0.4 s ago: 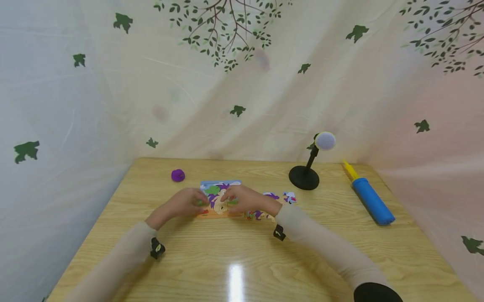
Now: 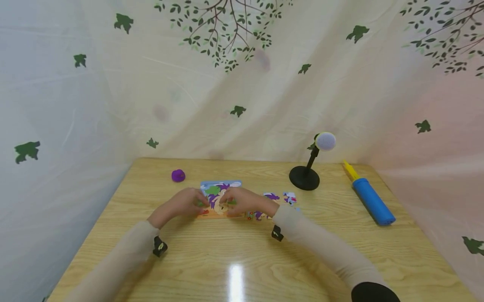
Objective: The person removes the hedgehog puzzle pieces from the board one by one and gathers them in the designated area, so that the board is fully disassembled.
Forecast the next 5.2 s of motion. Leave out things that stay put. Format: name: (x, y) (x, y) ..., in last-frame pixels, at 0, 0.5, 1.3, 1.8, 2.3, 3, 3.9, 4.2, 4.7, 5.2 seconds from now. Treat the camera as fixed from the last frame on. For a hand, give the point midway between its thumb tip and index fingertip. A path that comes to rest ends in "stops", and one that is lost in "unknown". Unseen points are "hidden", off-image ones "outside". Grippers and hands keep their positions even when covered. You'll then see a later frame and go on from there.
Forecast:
beige hedgehog belly puzzle piece: (221, 209) (221, 209) (221, 209) (222, 208) (222, 207) (221, 207) (220, 207) (220, 206) (222, 207) (232, 211)

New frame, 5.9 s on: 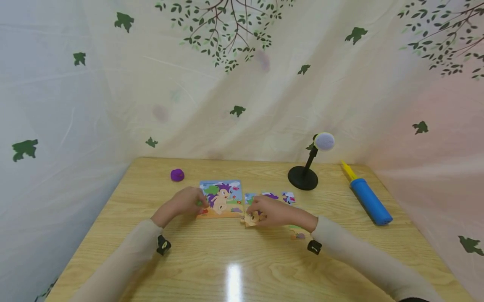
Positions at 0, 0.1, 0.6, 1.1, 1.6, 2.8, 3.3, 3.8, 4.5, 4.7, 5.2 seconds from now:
beige hedgehog belly puzzle piece: (252, 219) (254, 221) (268, 226) (273, 229) stops
right hand: (252, 220) (256, 222) (269, 228) (274, 230) (274, 231) (257, 223) (231, 212) (217, 210) (210, 210) stops

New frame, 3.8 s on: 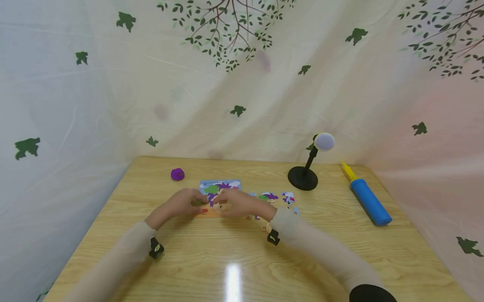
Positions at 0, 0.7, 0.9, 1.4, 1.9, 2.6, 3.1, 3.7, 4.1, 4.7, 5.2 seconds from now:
orange corner puzzle piece with red spot: (206, 210) (206, 210) (206, 209) (205, 209) (207, 208) (207, 208) (210, 206) (213, 207) (217, 206) (234, 203) (248, 214)
right hand: (217, 209) (210, 209) (209, 210) (208, 211) (212, 213) (209, 208) (213, 205) (217, 208) (219, 206) (234, 205) (249, 215)

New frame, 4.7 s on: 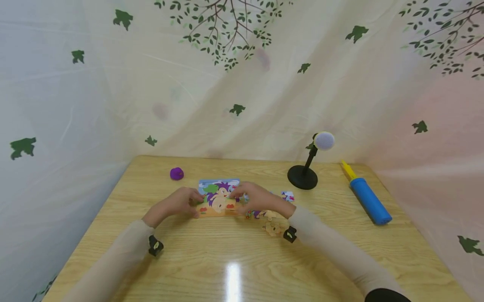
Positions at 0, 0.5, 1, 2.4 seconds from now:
orange corner puzzle piece with red spot: (233, 203) (248, 213) (251, 225) (253, 229)
right hand: (233, 205) (248, 214) (252, 226) (254, 231)

